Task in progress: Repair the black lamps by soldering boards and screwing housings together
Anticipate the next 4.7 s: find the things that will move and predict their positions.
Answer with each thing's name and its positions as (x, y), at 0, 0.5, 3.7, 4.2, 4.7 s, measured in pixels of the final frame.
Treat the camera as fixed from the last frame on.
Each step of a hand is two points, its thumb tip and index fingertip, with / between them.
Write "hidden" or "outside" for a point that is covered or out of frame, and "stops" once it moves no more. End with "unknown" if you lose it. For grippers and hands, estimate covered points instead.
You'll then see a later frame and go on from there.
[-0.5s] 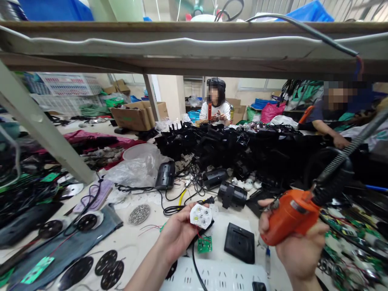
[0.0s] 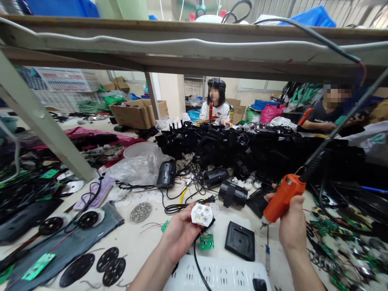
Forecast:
orange electric screwdriver: (283, 198) (298, 191) stops
white LED module with wired green board: (202, 214) (213, 221) (236, 221) stops
left hand: (199, 213)/(199, 200) (208, 216)/(206, 207) unknown
right hand: (300, 197)/(272, 194) (221, 234)/(217, 209) (238, 229)/(236, 216) stops

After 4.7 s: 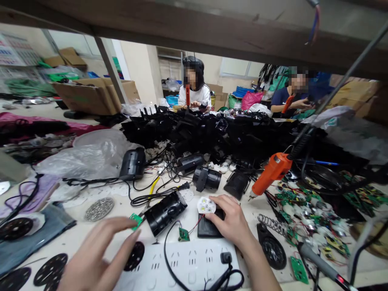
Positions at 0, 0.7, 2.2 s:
white LED module with wired green board: (206, 205) (208, 205) (211, 212)
left hand: (136, 237)/(134, 226) (200, 207)/(208, 200) (177, 206)/(181, 191)
right hand: (209, 213)/(208, 200) (210, 210)/(209, 197) (214, 219)/(213, 206)

